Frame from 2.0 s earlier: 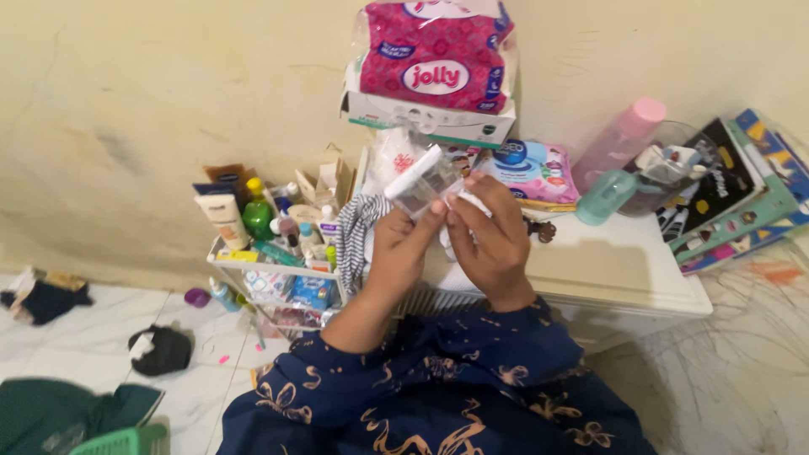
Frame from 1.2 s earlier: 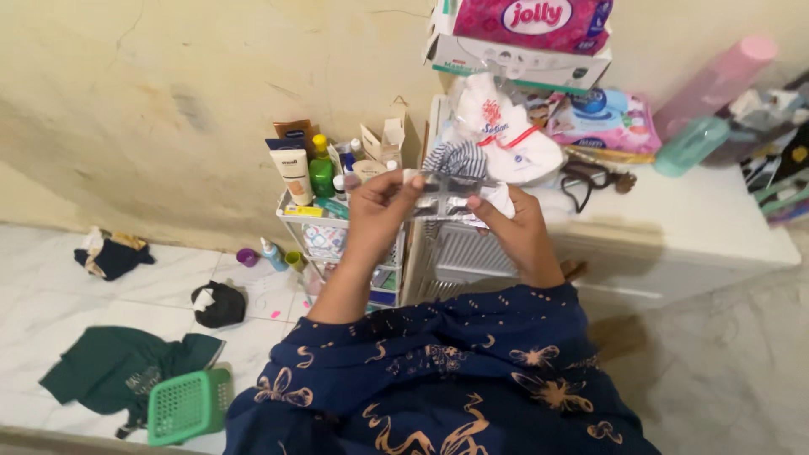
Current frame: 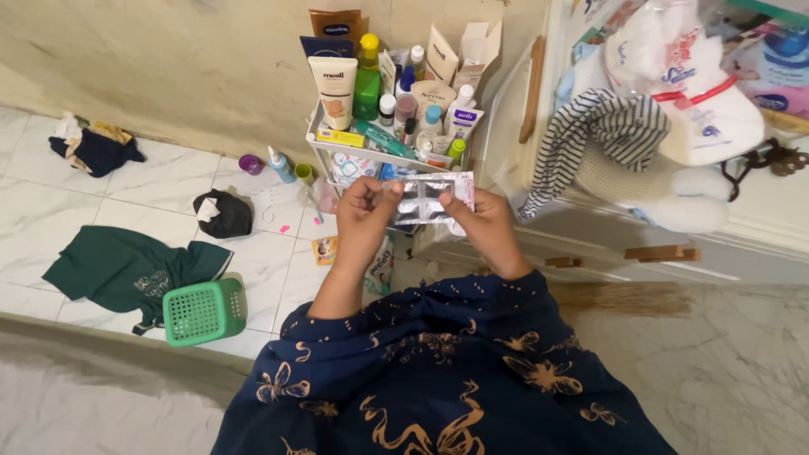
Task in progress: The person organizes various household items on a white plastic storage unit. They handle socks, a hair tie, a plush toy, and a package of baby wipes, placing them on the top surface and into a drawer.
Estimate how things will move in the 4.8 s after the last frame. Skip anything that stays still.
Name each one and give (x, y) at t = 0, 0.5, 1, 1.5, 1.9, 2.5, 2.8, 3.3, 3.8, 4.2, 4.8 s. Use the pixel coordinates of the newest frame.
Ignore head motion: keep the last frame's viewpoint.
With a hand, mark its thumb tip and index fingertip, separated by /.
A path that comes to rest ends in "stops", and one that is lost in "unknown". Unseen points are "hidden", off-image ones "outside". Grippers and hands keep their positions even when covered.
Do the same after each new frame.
clear false eyelash box: (430, 200) (401, 221) (410, 220) (412, 216) hidden hidden hidden hidden hidden hidden hidden
crumpled white tissue: (460, 217) (426, 241) (411, 245) (422, 221) (404, 243) outside outside outside outside (782, 169) outside
striped cloth: (594, 133) (594, 133) (594, 133) (594, 133) (594, 133) (594, 133) (594, 133) (594, 133) (656, 126) (689, 176) (397, 376)
left hand: (397, 186)/(389, 194) (373, 201)/(378, 197) (383, 218)/(371, 214) (392, 223)/(391, 218) (394, 225)/(393, 215) (530, 201)/(534, 159) (310, 169)/outside (229, 9)/outside (644, 109)/(645, 85) (686, 134)/(679, 139) (391, 266)/(320, 225)
right hand: (445, 196)/(439, 189) (420, 228)/(416, 217) (409, 235)/(410, 235) (410, 230)/(412, 227) (405, 238)/(403, 227) outside outside outside outside (750, 157)/(740, 138) (768, 89)/(780, 68)

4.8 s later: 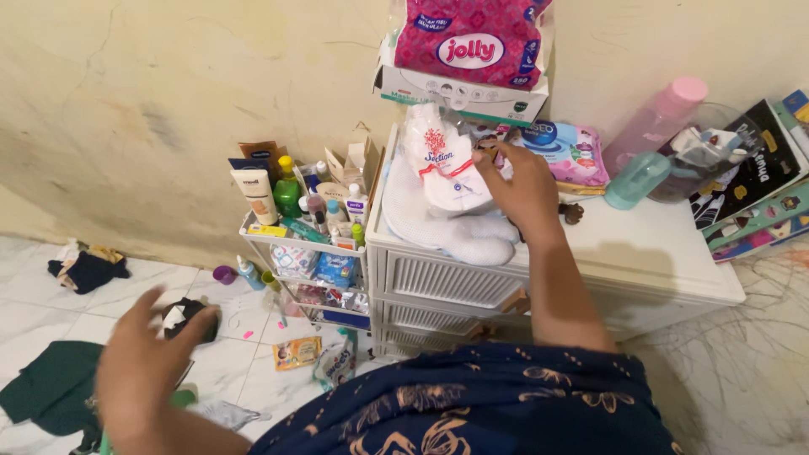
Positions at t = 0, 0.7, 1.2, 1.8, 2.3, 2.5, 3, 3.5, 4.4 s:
crumpled white tissue: (510, 213) (541, 210) hidden hidden hidden hidden hidden hidden hidden
Selection cotton pad bag: (447, 164) (475, 180) (496, 179) (497, 181) (491, 178) (498, 183) (509, 188) stops
left hand: (220, 317)/(170, 291) (464, 179)/(440, 136) (488, 193)/(475, 142) (508, 206)/(473, 140) (501, 207)/(469, 140) (510, 216)/(473, 142) (520, 229)/(482, 151) (522, 232)/(481, 153) (509, 217)/(477, 147)
right hand: (472, 167)/(487, 154) (516, 199)/(531, 184) (548, 184)/(541, 172) (548, 191)/(539, 178) (533, 193)/(540, 179) (528, 193)/(540, 166) (575, 175)/(582, 165) (540, 219)/(530, 202) (554, 150)/(550, 136)

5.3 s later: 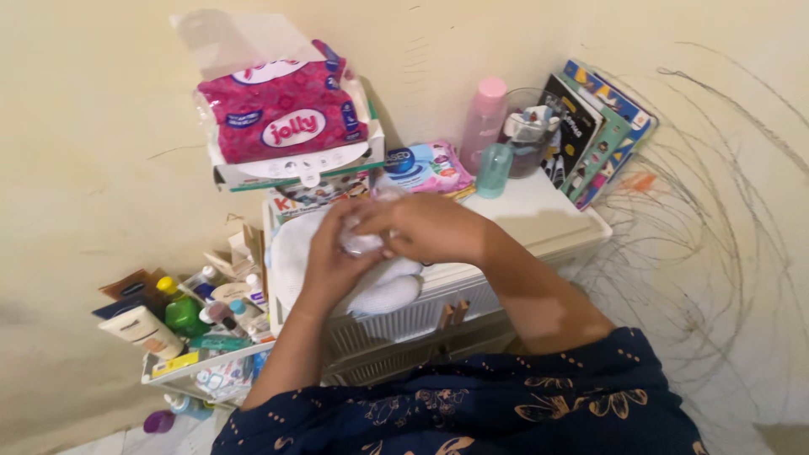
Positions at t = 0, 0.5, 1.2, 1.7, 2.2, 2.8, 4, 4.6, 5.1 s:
crumpled white tissue: hidden (478, 236) (501, 242) (516, 246) (522, 250) (516, 254) (698, 127) hidden hidden
Selection cotton pad bag: (364, 231) (426, 218) (474, 219) (471, 228) (478, 244) (474, 250) (646, 97) (578, 177) (581, 130)
left hand: (387, 250)/(360, 204) (392, 190)/(390, 202) (424, 176)/(433, 185) (419, 183)/(422, 190) (434, 226)/(428, 214) (440, 266)/(421, 236) (409, 228)/(403, 212) stops
right hand: (394, 240)/(362, 229) (438, 187)/(432, 180) (499, 194)/(492, 191) (496, 222)/(496, 184) (488, 286)/(489, 214) (493, 288)/(484, 230) (648, 127)/(682, 98) (579, 195)/(616, 173) (592, 162)/(621, 122)

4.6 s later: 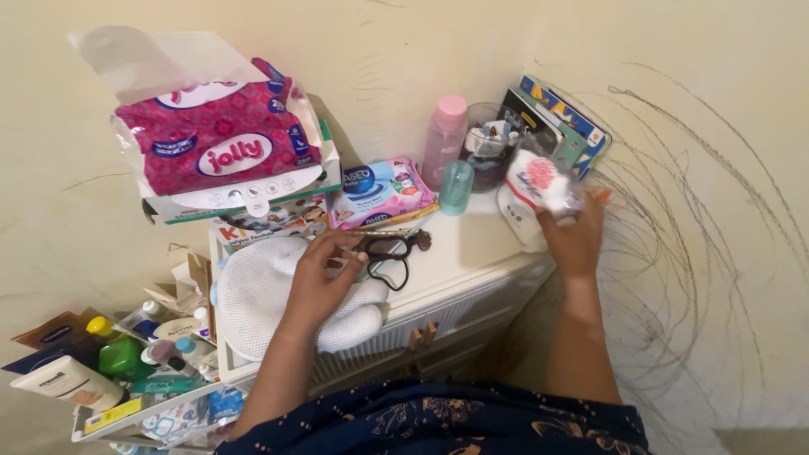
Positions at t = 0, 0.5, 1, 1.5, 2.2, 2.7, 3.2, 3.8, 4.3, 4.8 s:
crumpled white tissue: hidden hidden hidden hidden hidden (439, 307) (450, 319) (454, 316) (475, 283) (505, 127)
Selection cotton pad bag: (536, 193) (536, 152) (379, 151) (370, 146) (381, 154) stops
gold patterned pencil: (386, 233) (386, 233) (386, 233) (386, 233) (374, 241) (355, 271) (358, 282) (374, 289) (420, 256) (495, 121)
left hand: (365, 258)/(356, 244) (365, 257)/(358, 242) (369, 260)/(364, 251) (298, 270)/(285, 251) (320, 297)/(305, 273) (335, 265)/(335, 262) (322, 278)/(326, 264) (344, 294)/(346, 276) (355, 283)/(341, 260) (347, 283)/(332, 266)
right hand: (538, 210)/(572, 187) (548, 180)/(574, 140) (402, 148)/(416, 105) (385, 162)/(386, 146) (402, 248)/(399, 235) (411, 288)/(403, 273) (432, 300)/(428, 281) (439, 297)/(436, 280) (474, 252)/(476, 244) (520, 92)/(519, 96)

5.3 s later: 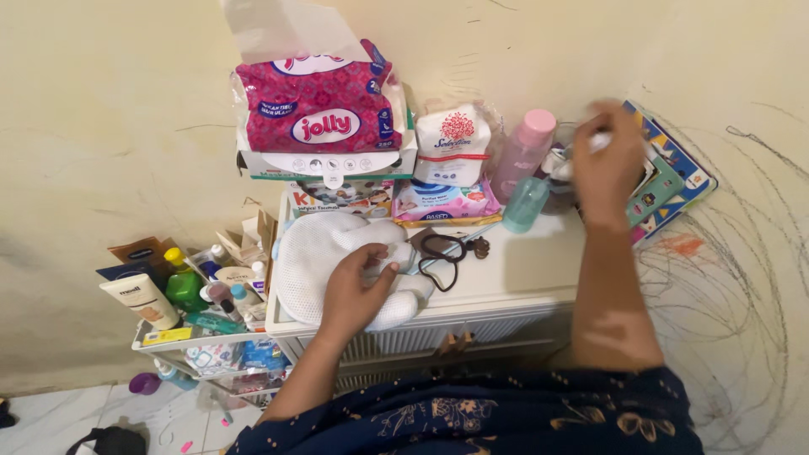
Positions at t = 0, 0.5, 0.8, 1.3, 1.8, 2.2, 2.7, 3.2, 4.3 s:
crumpled white tissue: (598, 142) (478, 220) (489, 247) (465, 265) (417, 305) (502, 241) (469, 254) (463, 253) (361, 312)
dark brown hair tie: (442, 246) (448, 231) (447, 251) (418, 261) (353, 273) (269, 247) (304, 245) (306, 246) (193, 270)
thin black hair tie: (439, 272) (439, 272) (439, 272) (422, 262) (377, 293) (286, 250) (315, 250) (317, 253) (215, 276)
light blue tail comb: (440, 254) (440, 254) (440, 254) (440, 254) (440, 254) (440, 254) (440, 254) (392, 262) (148, 316)
left hand: (396, 266)/(384, 249) (397, 267)/(387, 252) (396, 269)/(387, 255) (417, 275)/(402, 237) (324, 252)/(340, 266) (295, 256)/(287, 213) (329, 252)/(311, 218) (331, 256)/(313, 219) (244, 268)/(217, 241)
right hand: (566, 141)/(575, 123) (460, 223)/(459, 217) (466, 250)/(467, 243) (439, 269)/(443, 259) (393, 277)/(396, 270) (484, 235)/(482, 223) (456, 251)/(455, 231) (456, 226)/(452, 217) (339, 269)/(332, 239)

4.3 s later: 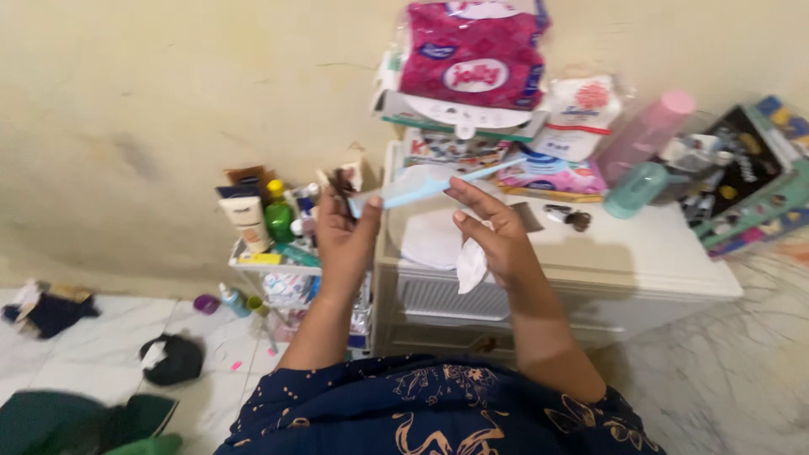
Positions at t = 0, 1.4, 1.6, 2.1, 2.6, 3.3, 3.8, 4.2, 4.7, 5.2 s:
crumpled white tissue: (471, 263) (464, 254) (460, 251) (630, 220) (613, 235) (591, 255) (612, 262) (774, 228) (741, 145) (756, 157)
dark brown hair tie: (341, 190) (345, 171) (349, 176) (339, 153) (361, 146) (481, 216) (565, 184) (560, 191) (528, 223) (522, 227)
thin black hair tie: (346, 202) (344, 173) (348, 178) (339, 155) (371, 171) (484, 229) (563, 202) (552, 212) (528, 233) (523, 238)
brown hair claw clip: (578, 220) (578, 220) (578, 220) (578, 220) (599, 210) (588, 216) (600, 210) (750, 207) (728, 113) (749, 112)
left hand: (373, 199)/(351, 171) (351, 174)/(346, 167) (358, 181)/(347, 171) (354, 152)/(338, 136) (351, 137)/(343, 125) (487, 200)/(489, 185) (596, 227)/(597, 202) (586, 226)/(587, 209) (546, 203)/(549, 199) (542, 205)/(544, 202)
right hand: (459, 218)/(455, 188) (460, 218)/(456, 214) (454, 217)/(450, 214) (608, 202)/(614, 191) (592, 209)/(598, 200) (593, 211)/(593, 209) (597, 228)/(610, 205) (720, 216)/(752, 202) (726, 114)/(747, 116) (738, 125)/(762, 95)

